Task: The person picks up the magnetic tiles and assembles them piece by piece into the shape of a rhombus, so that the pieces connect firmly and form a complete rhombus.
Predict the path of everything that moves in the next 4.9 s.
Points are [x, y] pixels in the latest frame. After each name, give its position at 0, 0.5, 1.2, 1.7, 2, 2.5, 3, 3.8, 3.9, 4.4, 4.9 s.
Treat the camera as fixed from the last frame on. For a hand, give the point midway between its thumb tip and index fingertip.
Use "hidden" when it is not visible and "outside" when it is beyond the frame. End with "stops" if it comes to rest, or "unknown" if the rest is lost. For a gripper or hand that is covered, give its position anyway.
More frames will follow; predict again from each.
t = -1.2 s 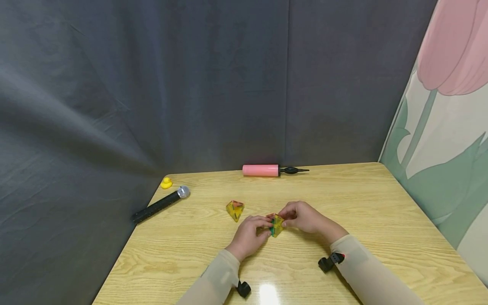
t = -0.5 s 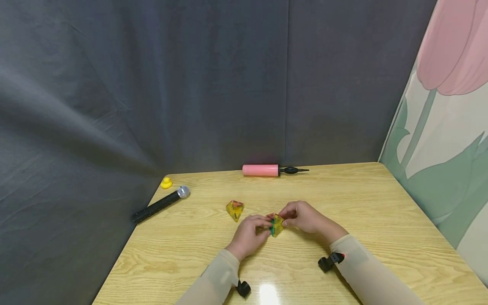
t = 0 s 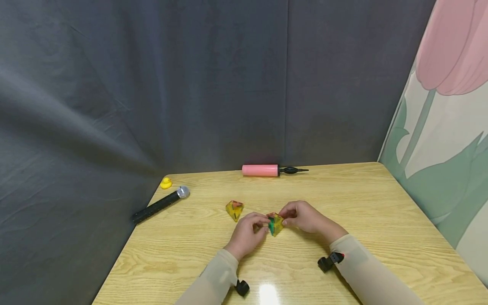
yellow and red magnetic tile pyramid: [235, 210] [235, 210] [235, 210] [235, 210] [235, 210] [235, 209] [236, 211] [242, 217] [243, 218] [249, 221] [257, 224]
left hand: [275, 225] [268, 214] [245, 200] [238, 201] [236, 202] [238, 207] [238, 209] [244, 214] [245, 215] [252, 219] [259, 222]

